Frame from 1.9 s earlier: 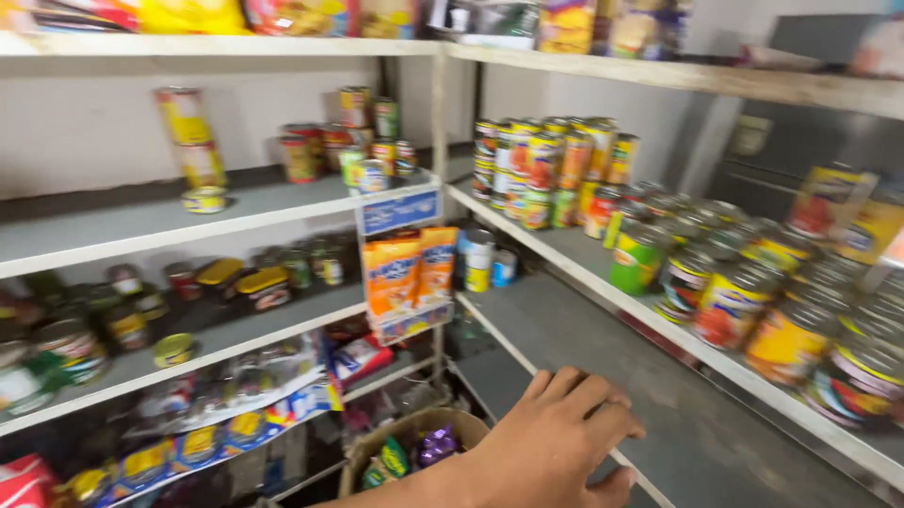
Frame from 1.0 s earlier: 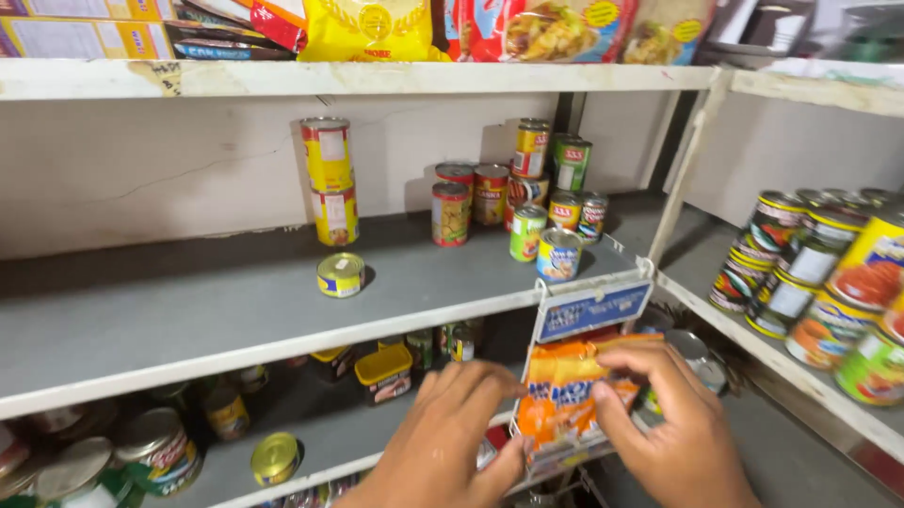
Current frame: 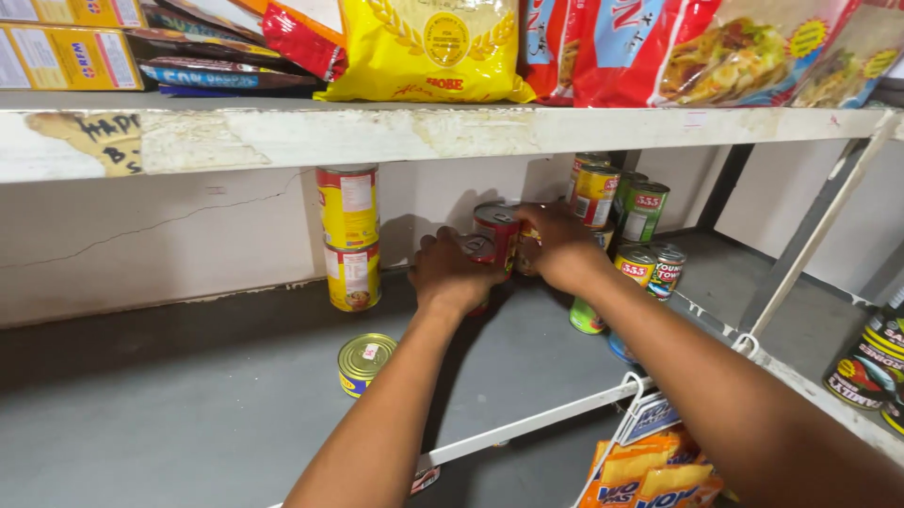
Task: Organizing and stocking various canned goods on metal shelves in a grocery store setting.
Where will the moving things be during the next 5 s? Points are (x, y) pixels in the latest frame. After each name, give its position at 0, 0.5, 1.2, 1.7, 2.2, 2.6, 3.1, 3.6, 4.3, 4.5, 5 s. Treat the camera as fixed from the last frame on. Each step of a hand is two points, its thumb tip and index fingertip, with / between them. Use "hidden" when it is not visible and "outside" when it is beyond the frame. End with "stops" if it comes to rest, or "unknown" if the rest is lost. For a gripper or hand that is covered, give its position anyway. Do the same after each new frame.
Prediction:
red mushroom can: (477, 257) (469, 254) (470, 257) (473, 255) (601, 324) outside hidden hidden hidden hidden hidden
red cream corn can: (496, 231) (496, 231) (506, 254) (517, 263) (715, 319) hidden hidden hidden hidden hidden hidden
left hand: (506, 278)/(454, 239) (494, 264)/(443, 237) (500, 264)/(440, 236) (502, 264)/(446, 229) (651, 330)/(603, 256) unknown
right hand: (526, 242)/(520, 213) (499, 233)/(507, 223) (496, 244)/(513, 210) (499, 253)/(517, 226) (703, 282)/(749, 241) unknown

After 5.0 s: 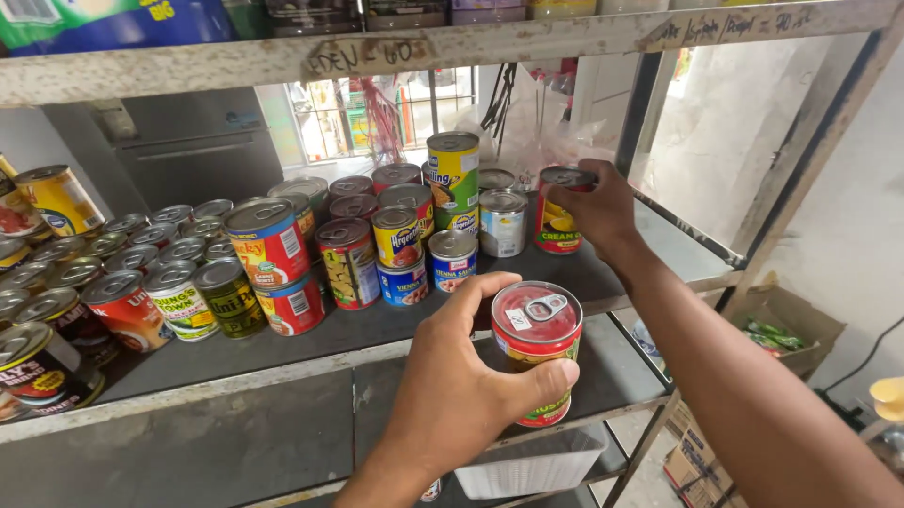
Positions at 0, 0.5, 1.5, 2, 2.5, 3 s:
red mushroom can: (537, 351) (575, 327) (567, 212) (556, 213) stops
red cream corn can: (564, 210) (539, 185) (544, 161) stops
left hand: (571, 369)/(522, 287) (612, 342)/(561, 273) (589, 221)/(562, 171) (573, 214)/(545, 175) (568, 210)/(537, 158) (553, 215)/(523, 167)
right hand: (546, 192)/(580, 170) (519, 172)/(555, 150) (594, 174)/(602, 152) (593, 181)/(601, 158) (591, 182)/(594, 165) (589, 181)/(588, 170)

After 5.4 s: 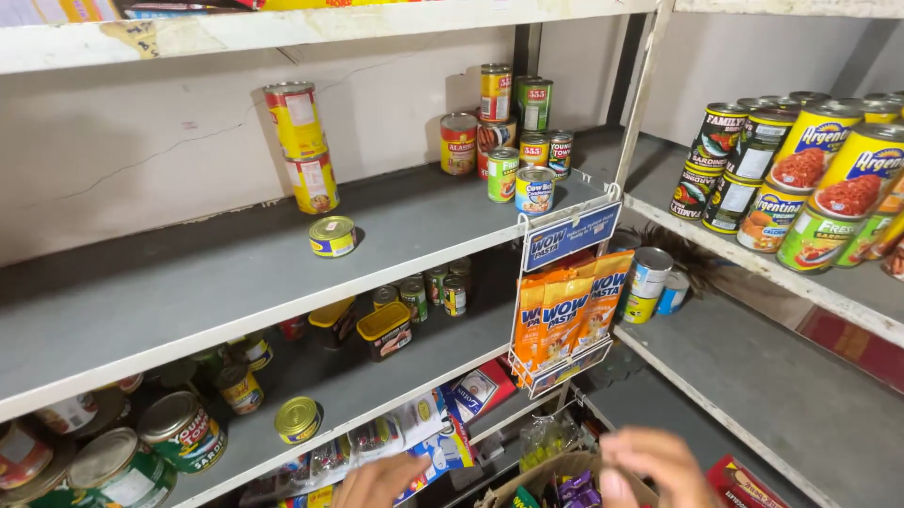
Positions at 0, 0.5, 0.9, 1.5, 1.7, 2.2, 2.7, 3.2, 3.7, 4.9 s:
yellow 555 can: (496, 95) (496, 95) (496, 95) (496, 85) (480, 85) (487, 92) (611, 218) (725, 459) outside hidden
yellow 555 can: (533, 151) (533, 151) (533, 151) (532, 145) (534, 144) (568, 126) (679, 239) outside outside hidden
left hand: outside/(404, 489) (501, 214)/(487, 183) (504, 127)/(481, 71) (496, 104)/(478, 84) (483, 106)/(462, 89) (487, 103)/(457, 86) (601, 227)/(576, 191) (699, 470)/(688, 409) outside outside
right hand: (602, 467)/(623, 457) (542, 191)/(546, 169) (538, 157)/(529, 138) (527, 166)/(543, 155) (531, 160)/(547, 155) (573, 129)/(593, 134) (667, 239)/(704, 216) outside/(837, 457) outside unknown

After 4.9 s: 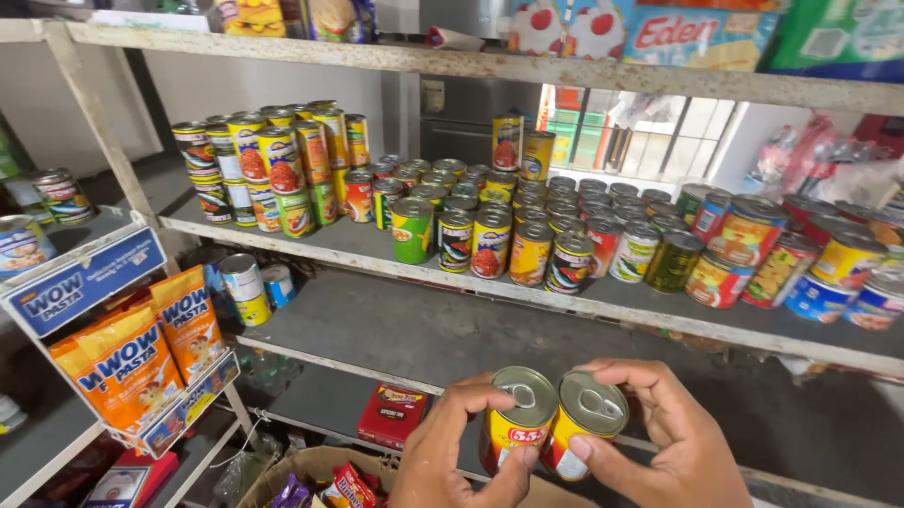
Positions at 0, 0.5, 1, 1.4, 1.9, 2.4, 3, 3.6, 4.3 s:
yellow 555 can: (518, 422) (363, 335) (282, 300) (252, 293) (281, 222) (315, 211) (312, 214) (315, 217) (324, 214)
yellow 555 can: (582, 426) (446, 341) (382, 158) (358, 210) (352, 202) stops
left hand: (525, 446)/(503, 396) (366, 351)/(344, 311) (280, 313)/(260, 280) (248, 303)/(231, 273) (277, 225)/(262, 201) (312, 218)/(296, 191) (310, 222)/(290, 193) (320, 223)/(283, 191) (294, 267)/(243, 223)
right hand: (585, 447)/(598, 380) (429, 346)/(437, 296) (358, 144)/(375, 124) (333, 206)/(347, 187) (336, 202)/(338, 188) (343, 196)/(341, 184) (352, 207)/(348, 191) (345, 218)/(345, 205) (335, 245)/(337, 225)

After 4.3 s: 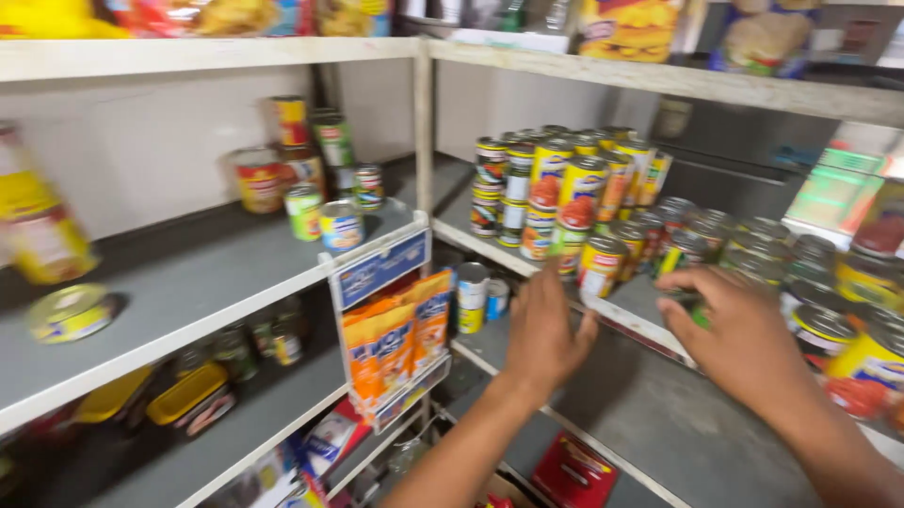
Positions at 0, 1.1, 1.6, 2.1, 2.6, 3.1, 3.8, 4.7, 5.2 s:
yellow 555 can: (291, 121) (291, 121) (291, 121) (294, 105) (289, 95) (452, 173) (648, 270) stops
green 555 can: (333, 140) (333, 140) (336, 139) (343, 138) (351, 126) (494, 226) (764, 365) (681, 255) (673, 265)
left hand: (591, 315)/(551, 254) (295, 264)/(262, 220) (303, 169)/(288, 140) (308, 124)/(264, 90) (301, 109)/(273, 85) (460, 189)/(442, 137) (648, 299)/(647, 234) (655, 301)/(639, 248) (663, 296)/(641, 250)
right hand: (662, 309)/(666, 284) (344, 230)/(345, 203) (332, 126)/(333, 104) (329, 143)/(335, 115) (341, 134)/(352, 107) (487, 233)/(509, 205) (760, 386)/(805, 352) (675, 253)/(694, 231) (676, 275)/(694, 266)

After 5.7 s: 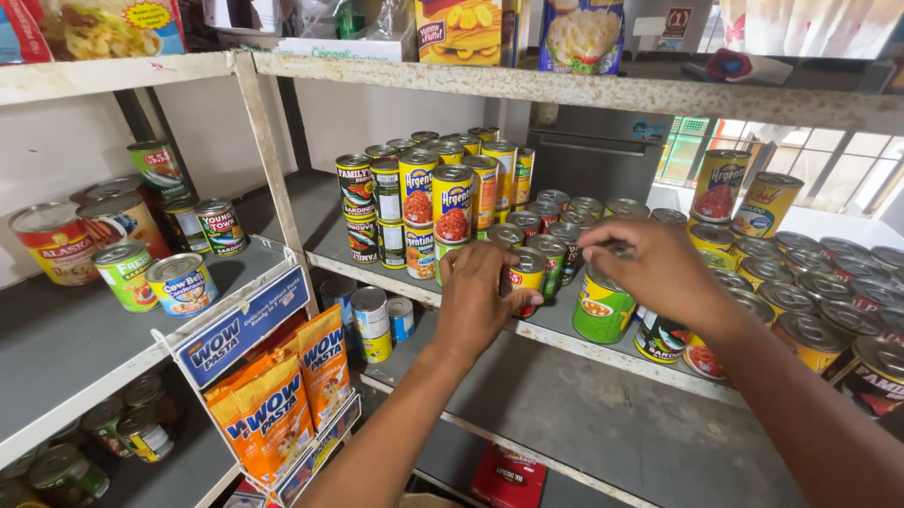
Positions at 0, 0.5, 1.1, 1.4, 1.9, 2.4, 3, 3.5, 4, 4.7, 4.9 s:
red Uni-Pak squid can: (124, 226) (124, 226) (124, 226) (124, 226) (124, 226) (124, 226) (124, 226) (109, 235) (108, 242) (126, 172) (151, 191)
left hand: (540, 300)/(512, 262) (553, 296)/(521, 267) (552, 312)/(523, 263) (543, 320)/(513, 265) unknown
right hand: (592, 255)/(583, 242) (598, 275)/(595, 261) (598, 309)/(594, 283) (602, 308)/(596, 283) (604, 312)/(599, 288) (452, 323)/(455, 295) (107, 283)/(103, 248) (101, 223)/(101, 194) (81, 252)/(117, 227) (97, 157)/(128, 120) (107, 174)/(147, 132)

